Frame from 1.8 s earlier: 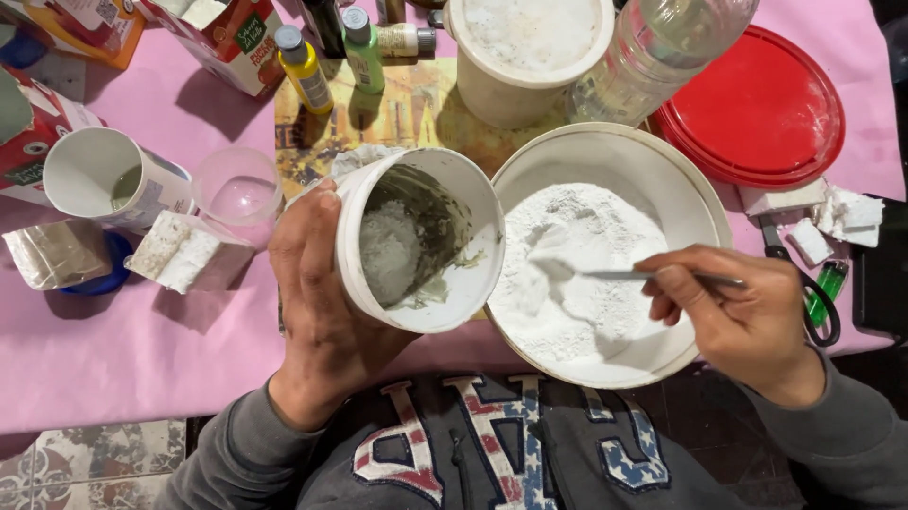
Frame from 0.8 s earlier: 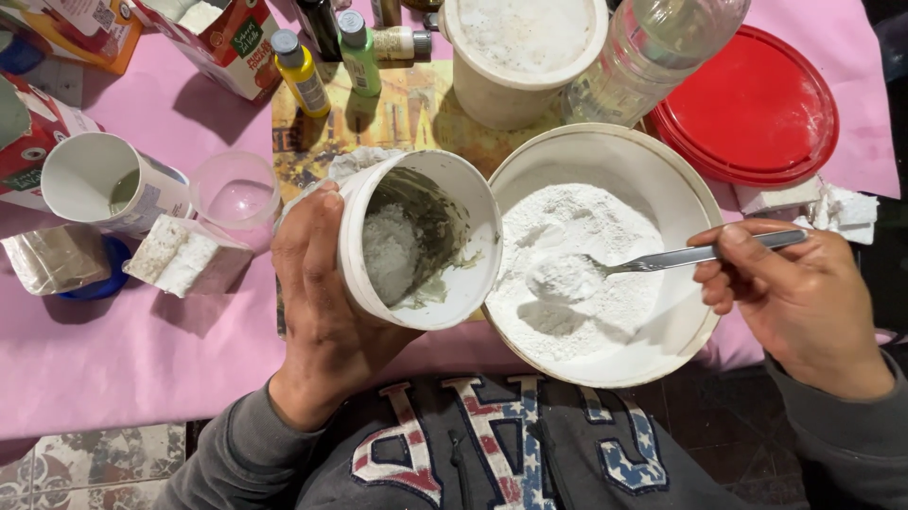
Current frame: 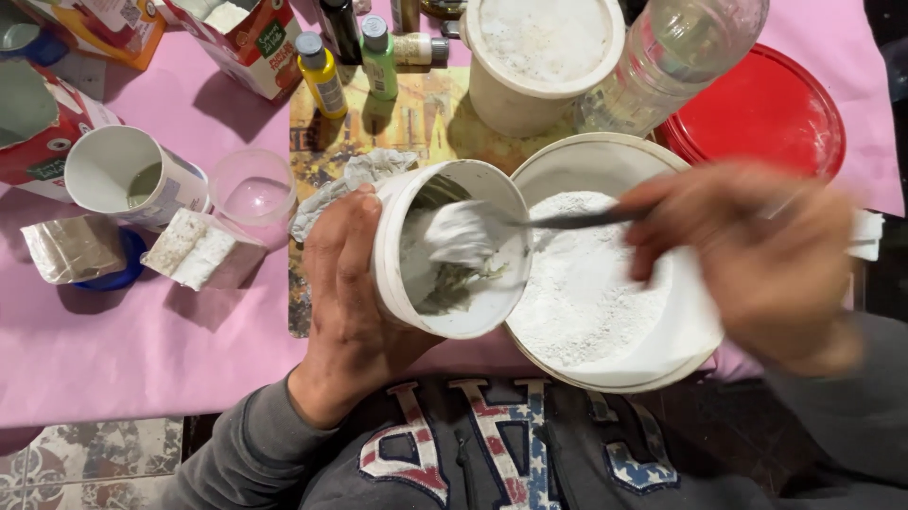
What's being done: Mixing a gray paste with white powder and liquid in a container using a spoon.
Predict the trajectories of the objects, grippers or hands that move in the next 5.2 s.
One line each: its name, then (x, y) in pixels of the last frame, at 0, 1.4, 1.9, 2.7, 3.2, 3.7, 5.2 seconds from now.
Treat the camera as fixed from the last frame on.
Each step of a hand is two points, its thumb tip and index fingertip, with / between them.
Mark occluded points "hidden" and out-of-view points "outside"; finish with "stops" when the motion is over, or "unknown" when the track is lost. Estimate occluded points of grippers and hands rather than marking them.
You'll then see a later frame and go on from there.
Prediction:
small white mixing container: (451, 251) (405, 254) stops
metal spoon: (575, 220) (448, 214) stops
round red lid with ice cream label: (752, 120) (754, 120) (719, 165) (642, 265) (619, 261) (613, 268) hidden
left hand: (467, 293)/(364, 204) (447, 348)/(328, 233) (427, 412)/(309, 301) (503, 362)/(534, 320) (497, 363)/(528, 321) (497, 372)/(525, 333) (358, 394)/(252, 317)
right hand: (664, 215)/(643, 237) (736, 193)/(746, 180) unknown

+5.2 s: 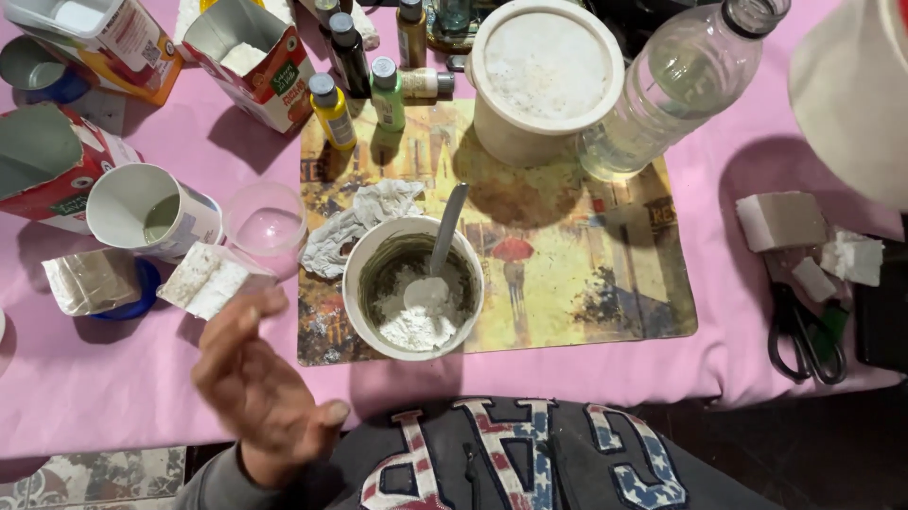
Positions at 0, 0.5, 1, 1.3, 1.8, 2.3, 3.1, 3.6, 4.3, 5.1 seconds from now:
small white mixing container: (413, 288) (409, 314) (485, 295) (496, 300) (489, 312) (495, 312) (493, 304) (498, 309) (498, 311) (494, 304)
metal spoon: (441, 246) (438, 269) (534, 252) (534, 309) (484, 334) (514, 339) (498, 353) (505, 327) (503, 308) (527, 304)
left hand: (349, 412)/(247, 336) (433, 417)/(343, 255) (489, 371)/(442, 222) (490, 363)/(455, 234) (483, 375)/(453, 246) (485, 381)/(460, 252) (486, 378)/(450, 240) (487, 378)/(458, 248) (487, 380)/(463, 254) (493, 364)/(465, 251)

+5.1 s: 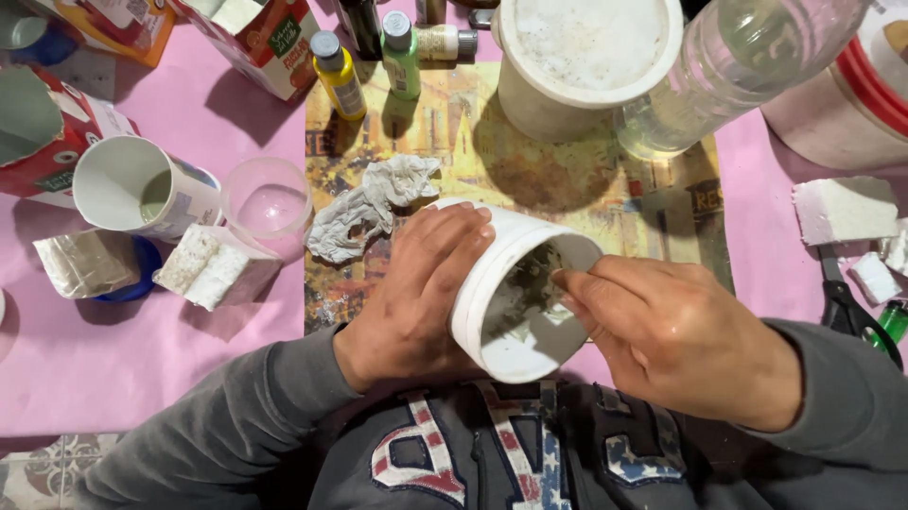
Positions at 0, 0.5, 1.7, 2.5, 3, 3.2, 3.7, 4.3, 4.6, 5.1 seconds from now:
small white mixing container: (516, 289) (519, 288) (521, 292) (521, 308) (517, 301) (519, 306) (518, 301) (516, 297) stops
metal spoon: (550, 290) (539, 300) (539, 319) (586, 322) (583, 299) (586, 305) stops
clear plastic water bottle: (731, 64) (731, 64) (731, 64) (731, 64) (731, 63) (751, 76) (754, 257) (740, 242) (742, 235) (709, 232)
left hand: (512, 349)/(487, 234) (517, 335)/(487, 235) (505, 334)/(482, 235) (500, 372)/(479, 243) (491, 377)/(483, 224) (488, 381)/(478, 231) (493, 374)/(478, 225) stops
right hand: (582, 317)/(563, 286) (567, 323)/(557, 295) (574, 365)/(549, 332) (710, 359)/(709, 232) (668, 120)/(846, 54) (672, 106)/(900, 23) (678, 312)/(806, 181) (694, 275)/(725, 185) (695, 274)/(719, 177) (644, 291)/(727, 147)

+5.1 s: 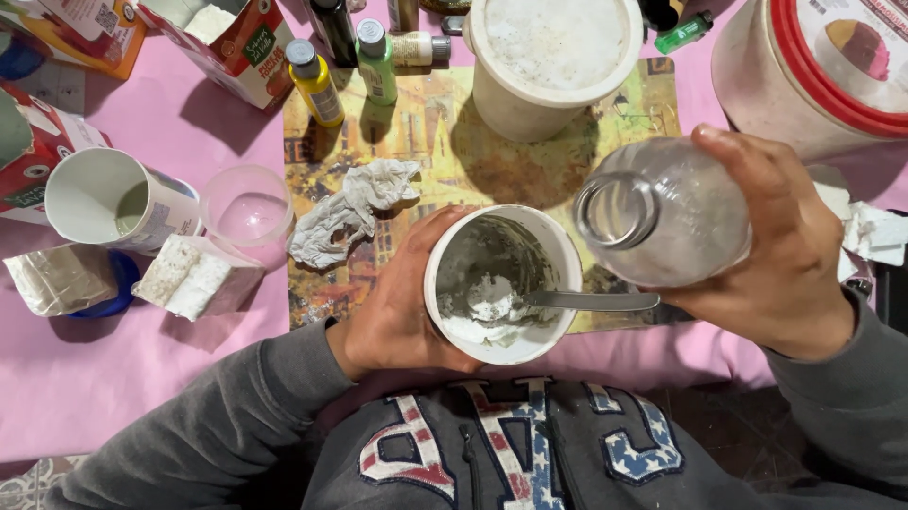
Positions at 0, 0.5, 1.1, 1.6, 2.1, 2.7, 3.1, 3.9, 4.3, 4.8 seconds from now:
small white mixing container: (502, 285) (494, 296) (494, 285) (481, 275) (473, 265) (485, 271) stops
metal spoon: (567, 300) (558, 354) (553, 334) (491, 285) (511, 264) (540, 289) (525, 281) (499, 262) (487, 300) (508, 300)
clear plastic water bottle: (681, 213) (720, 91) (705, 63) stops
left hand: (482, 363)/(463, 215) (484, 346)/(446, 241) (484, 348)/(442, 218) (475, 331)/(431, 213) (466, 333)/(416, 202) (477, 325)/(422, 207) (475, 314)/(426, 211) (478, 316)/(430, 215) (475, 330)/(424, 203) (473, 306)/(429, 209)
right hand: (626, 279)/(696, 137) (654, 157)/(790, 50) (630, 219)/(709, 121) (534, 321)/(502, 285) (541, 290)/(522, 264) (554, 271)/(540, 267) (543, 289)/(521, 262) (539, 297)/(509, 263) (530, 328)/(500, 303) (546, 316)/(517, 289)

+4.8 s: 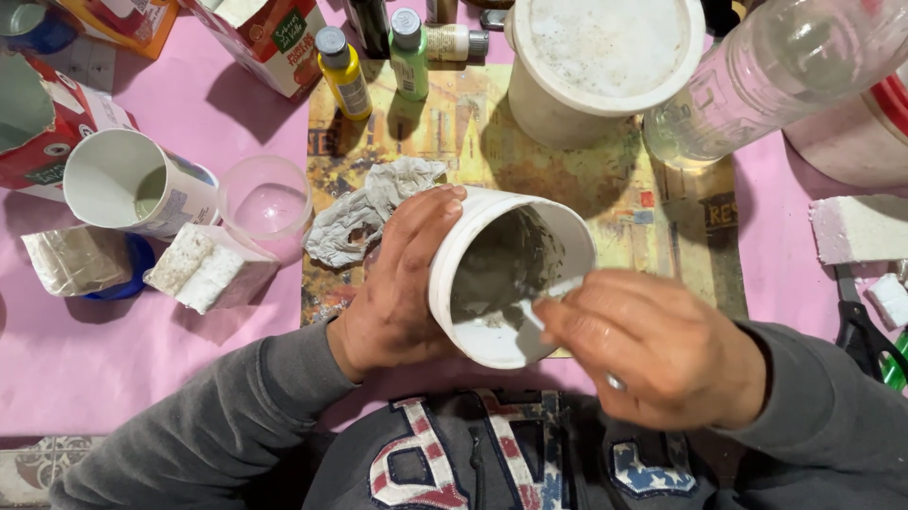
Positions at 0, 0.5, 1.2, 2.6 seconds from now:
metal spoon: (531, 310) (535, 271) (523, 312) (527, 319)
left hand: (493, 312)/(456, 211) (494, 320)/(453, 208) (494, 328)/(455, 211) (492, 341)/(469, 203)
right hand: (569, 330)/(542, 300) (582, 318)/(543, 280) (573, 335)/(537, 304) (585, 344)/(555, 319)

